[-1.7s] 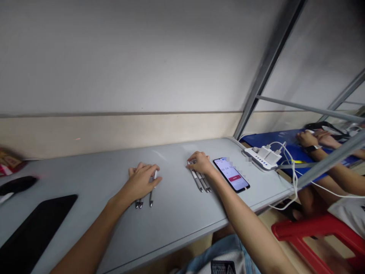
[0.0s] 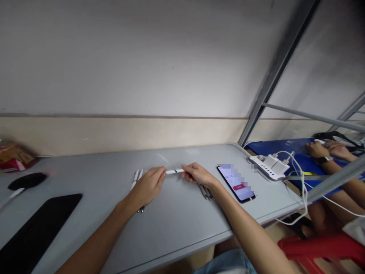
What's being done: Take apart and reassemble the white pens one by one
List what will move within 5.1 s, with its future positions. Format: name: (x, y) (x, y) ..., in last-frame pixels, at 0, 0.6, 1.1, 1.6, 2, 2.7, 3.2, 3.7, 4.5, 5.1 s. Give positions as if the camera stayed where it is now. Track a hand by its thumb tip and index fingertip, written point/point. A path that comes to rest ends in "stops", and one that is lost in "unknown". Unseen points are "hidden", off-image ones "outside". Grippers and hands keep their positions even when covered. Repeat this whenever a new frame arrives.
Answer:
left hand: (166, 174)/(166, 179) (160, 174)/(161, 181) (164, 173)/(163, 179) (165, 175)/(166, 177) (165, 175)/(166, 179) (162, 172)/(169, 170) (162, 173)/(166, 173) (164, 174)/(166, 177) (158, 165)/(160, 169) (160, 172)/(159, 172)
right hand: (181, 165)/(183, 179) (180, 168)/(184, 177) (181, 171)/(180, 171) (181, 174)/(178, 171) (179, 174)/(176, 174) (187, 167)/(182, 166) (183, 171)/(178, 167) (176, 176)/(172, 173) (178, 171)/(176, 175) (178, 171)/(175, 176)

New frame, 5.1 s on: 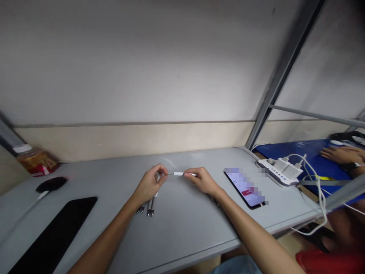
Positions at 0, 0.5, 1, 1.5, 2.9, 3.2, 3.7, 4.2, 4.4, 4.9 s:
white pen with grey grip: (180, 174) (177, 179) (197, 167) (203, 169) (199, 173) (197, 184) (202, 186) stops
white pen with grey grip: (154, 200) (154, 200) (154, 200) (154, 200) (154, 200) (154, 200) (154, 200) (162, 195) (163, 195) (184, 183)
left hand: (168, 176)/(167, 176) (164, 179)/(168, 186) (171, 176)/(170, 179) (155, 180)/(154, 179) (168, 183)/(166, 180) (168, 184)/(166, 181) (169, 184)/(167, 181) (168, 183)/(165, 181) (166, 186)/(167, 181) (180, 181)/(183, 182)
right hand: (185, 175)/(183, 180) (183, 178)/(182, 187) (199, 158)/(195, 160) (202, 157)/(200, 150) (196, 163)/(193, 160) (193, 171)/(193, 166) (196, 173)/(195, 171) (197, 174)/(195, 172) (197, 171)/(195, 170) (181, 185)/(177, 175)

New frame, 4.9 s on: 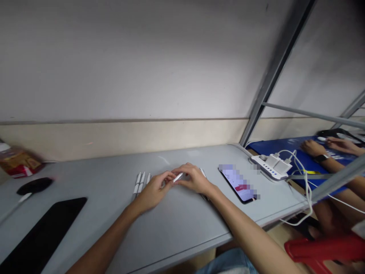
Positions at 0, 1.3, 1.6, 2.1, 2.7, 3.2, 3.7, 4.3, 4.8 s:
white pen with grey grip: (172, 182) (169, 176) (169, 180) (169, 182) (172, 179) (172, 179) (172, 179) (179, 168) (179, 162)
left hand: (174, 180)/(177, 181) (161, 177)/(162, 183) (165, 181)/(169, 184) (163, 183)/(164, 190) (171, 181)/(171, 181) (169, 178)/(168, 183) (167, 179)/(169, 183) (166, 174)/(171, 172) (166, 171)/(170, 168)
right hand: (175, 183)/(171, 174) (178, 178)/(179, 181) (170, 183)/(173, 190) (170, 187)/(174, 191) (174, 181)/(174, 180) (176, 180)/(174, 178) (179, 180)/(174, 178) (184, 168)/(182, 167) (190, 156)/(185, 156)

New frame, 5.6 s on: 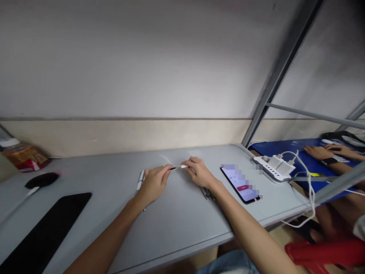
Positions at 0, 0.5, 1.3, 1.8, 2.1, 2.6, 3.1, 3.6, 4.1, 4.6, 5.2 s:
white pen with grey grip: (180, 167) (180, 168) (175, 173) (178, 169) (178, 169) (177, 173) (176, 177) (177, 168) (198, 171) stops
left hand: (170, 171)/(174, 170) (170, 173)/(174, 171) (174, 174)/(175, 173) (169, 169)/(168, 170) (169, 172)/(168, 171) (172, 175)/(171, 175) (165, 178)/(170, 184) (168, 173)/(170, 174) (161, 169)/(160, 168) (152, 172)/(152, 172) (152, 173)/(152, 174)
right hand: (186, 168)/(180, 166) (186, 169)/(180, 167) (180, 174)/(176, 173) (182, 171)/(179, 170) (182, 171)/(178, 171) (181, 175)/(178, 174) (175, 183)/(177, 181) (182, 170)/(182, 170) (198, 153)/(196, 151) stops

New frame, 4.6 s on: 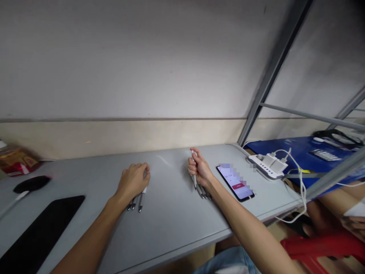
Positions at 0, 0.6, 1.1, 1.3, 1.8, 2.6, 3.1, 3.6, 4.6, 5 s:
white pen with grey grip: (194, 170) (194, 170) (189, 177) (191, 181) (193, 183) (193, 185) stops
white pen with grey grip: (143, 195) (143, 195) (143, 195) (143, 195) (143, 195) (162, 191) (169, 170) (168, 171) (172, 172) (170, 174)
left hand: (148, 173)/(148, 173) (147, 174)/(147, 176) (147, 174)/(147, 176) (148, 174)/(147, 176) (149, 175)/(147, 176) (169, 178)/(170, 176) (164, 173)/(165, 173) (157, 173)/(160, 179) (164, 175)/(165, 175) (164, 175)/(164, 181)
right hand: (193, 153)/(192, 152) (192, 153)/(192, 154) (183, 162)/(183, 163) (183, 168)/(183, 167) (186, 170)/(185, 167) (173, 182)/(169, 172) (180, 165)/(181, 176) (179, 169)/(181, 177) (179, 172)/(177, 170) (182, 175)/(177, 174)

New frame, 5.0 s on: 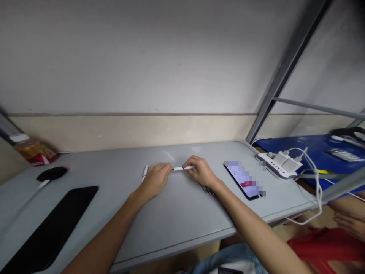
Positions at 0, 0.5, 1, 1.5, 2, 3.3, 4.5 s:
white pen with grey grip: (178, 169) (184, 161) (179, 167) (180, 168) (181, 164) (177, 170) (190, 162)
left hand: (172, 170)/(171, 176) (169, 167)/(174, 166) (173, 170)/(175, 171) (174, 170)/(176, 171) (169, 165)/(168, 162) (170, 169)/(169, 177) (174, 169)/(177, 169)
right hand: (189, 170)/(184, 169) (196, 162)/(191, 159) (188, 167)/(183, 164) (186, 168)/(183, 170) (187, 164)/(183, 166) (184, 168)/(181, 175) (195, 152)/(192, 155)

